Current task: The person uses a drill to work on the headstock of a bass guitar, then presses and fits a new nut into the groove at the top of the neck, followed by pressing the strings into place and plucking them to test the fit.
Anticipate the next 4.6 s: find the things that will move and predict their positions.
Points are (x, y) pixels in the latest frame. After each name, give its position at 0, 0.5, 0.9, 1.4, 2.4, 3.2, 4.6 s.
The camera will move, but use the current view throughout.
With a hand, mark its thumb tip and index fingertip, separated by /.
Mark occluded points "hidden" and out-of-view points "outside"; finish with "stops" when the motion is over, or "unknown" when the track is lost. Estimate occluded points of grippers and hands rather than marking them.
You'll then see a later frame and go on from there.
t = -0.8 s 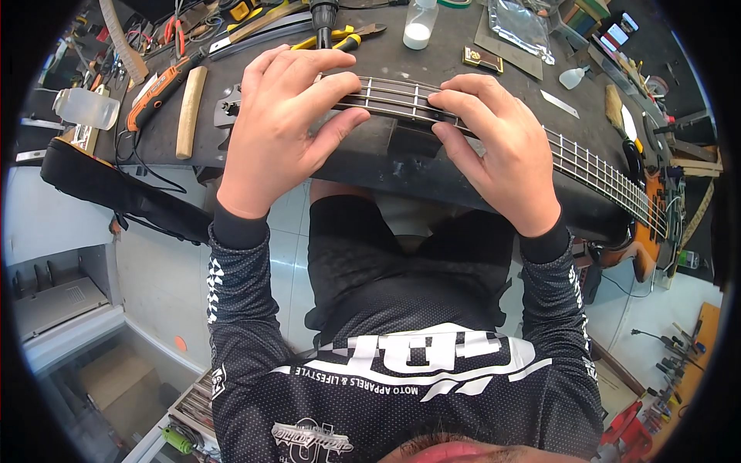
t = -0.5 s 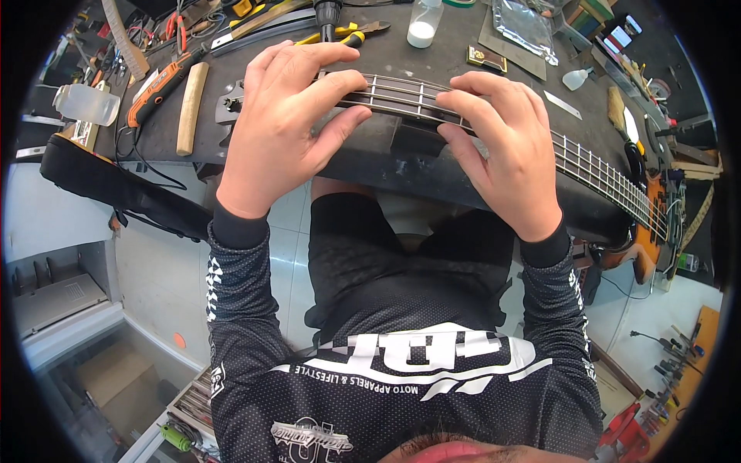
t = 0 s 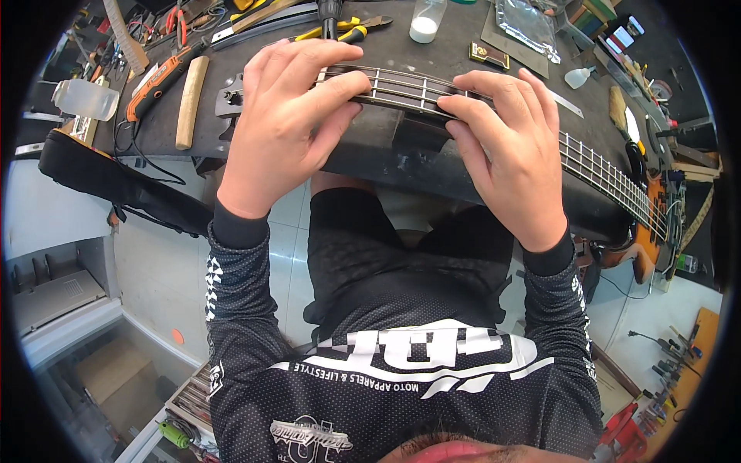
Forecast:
left hand: (346, 108)/(358, 85) (337, 114)/(354, 94) (327, 109)/(350, 94) (301, 113)/(329, 90) (285, 106)/(307, 79) (351, 103)/(346, 83) (341, 101)/(364, 55)
right hand: (461, 128)/(451, 107) (465, 158)/(447, 115) (444, 183)/(440, 167) (512, 190)/(522, 169) (560, 189)/(569, 182) (572, 176)/(581, 161) (572, 185)/(580, 169)

